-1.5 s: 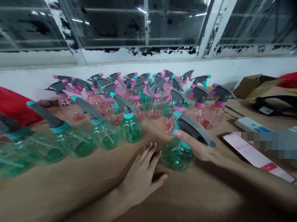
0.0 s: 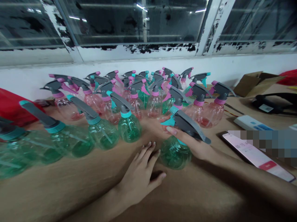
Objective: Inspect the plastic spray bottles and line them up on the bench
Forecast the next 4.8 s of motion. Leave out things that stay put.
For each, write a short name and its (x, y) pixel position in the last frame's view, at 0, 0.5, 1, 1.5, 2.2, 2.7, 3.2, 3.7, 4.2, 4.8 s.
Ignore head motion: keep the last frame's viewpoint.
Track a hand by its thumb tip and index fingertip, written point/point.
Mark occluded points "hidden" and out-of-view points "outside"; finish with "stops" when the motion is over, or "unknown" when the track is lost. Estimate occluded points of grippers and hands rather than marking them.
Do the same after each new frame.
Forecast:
right hand: (169, 131)/(162, 128) (169, 131)/(163, 127) (170, 131)/(165, 126) (170, 131)/(164, 125) (170, 131)/(165, 129) (169, 132)/(163, 123) (170, 132)/(164, 127) (172, 131)/(169, 132) (172, 132)/(166, 130) (171, 133)/(166, 128)

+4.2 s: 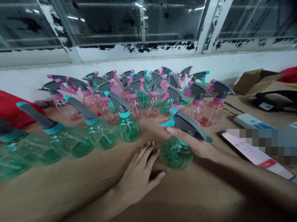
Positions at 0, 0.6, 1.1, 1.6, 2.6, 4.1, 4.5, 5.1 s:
right hand: (170, 132)/(165, 130) (169, 132)/(164, 127) (170, 132)/(165, 129) (170, 132)/(165, 131) (169, 132)/(166, 126) (169, 132)/(164, 124) (172, 131)/(172, 132) (175, 135)/(172, 133)

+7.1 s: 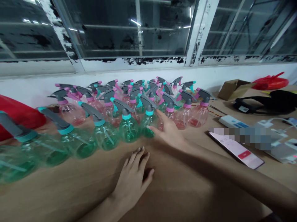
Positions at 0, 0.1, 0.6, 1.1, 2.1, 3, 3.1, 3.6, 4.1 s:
pink spray bottle with pink collar: (169, 114) (169, 114) (169, 114) (173, 117) (195, 144) (187, 135) stops
left hand: (151, 169)/(150, 156) (150, 169)/(150, 155) (154, 167)/(157, 156) (165, 158)/(168, 149) (188, 164)/(182, 139) (167, 168)/(164, 144) (168, 168)/(164, 144) (168, 167)/(164, 146) (169, 167)/(164, 146)
right hand: (150, 127)/(156, 109) (157, 126)/(161, 111) (174, 117)/(176, 109) (168, 121)/(173, 112) (187, 141)/(182, 121) (176, 127)/(176, 126) (176, 127)/(180, 130) (178, 123)/(177, 130) (177, 127)/(171, 126)

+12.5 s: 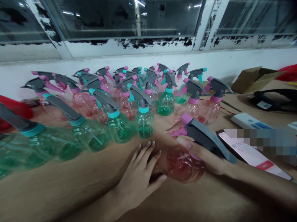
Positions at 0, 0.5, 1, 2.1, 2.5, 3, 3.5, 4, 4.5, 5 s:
pink spray bottle with pink collar: hidden (191, 157) (190, 159) (171, 121) (167, 114) (167, 112) stops
pink spray bottle with pink collar: (191, 107) (191, 107) (191, 107) (191, 107) (191, 107) (191, 107) (191, 107) (188, 109) (210, 138) (218, 172)
left hand: (164, 176)/(161, 153) (164, 176)/(161, 153) (163, 174)/(160, 153) (163, 173)/(159, 153) (163, 174)/(159, 153) (162, 172)/(160, 152) (162, 172)/(159, 152) (162, 171)/(160, 152) (182, 172)/(183, 149) (214, 191)/(203, 149)

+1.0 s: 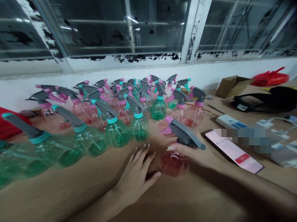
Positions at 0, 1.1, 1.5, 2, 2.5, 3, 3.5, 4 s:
pink spray bottle with pink collar: (177, 154) (163, 124) (159, 119) (160, 117) stops
pink spray bottle with pink collar: (179, 112) (179, 112) (179, 112) (179, 112) (179, 112) (177, 113) (195, 137) (200, 163)
left hand: (159, 173)/(155, 154) (158, 172)/(154, 154) (158, 172)/(155, 154) (158, 171)/(155, 153) (157, 171)/(155, 153) (158, 169)/(155, 152) (174, 169)/(173, 147) (201, 182)/(189, 146)
right hand: (168, 148)/(170, 146) (162, 127)/(162, 118) (159, 121)/(161, 112) (160, 121)/(161, 110) (188, 112)/(188, 110) (176, 113)/(180, 106) (192, 144)/(196, 127) (200, 168)/(200, 150)

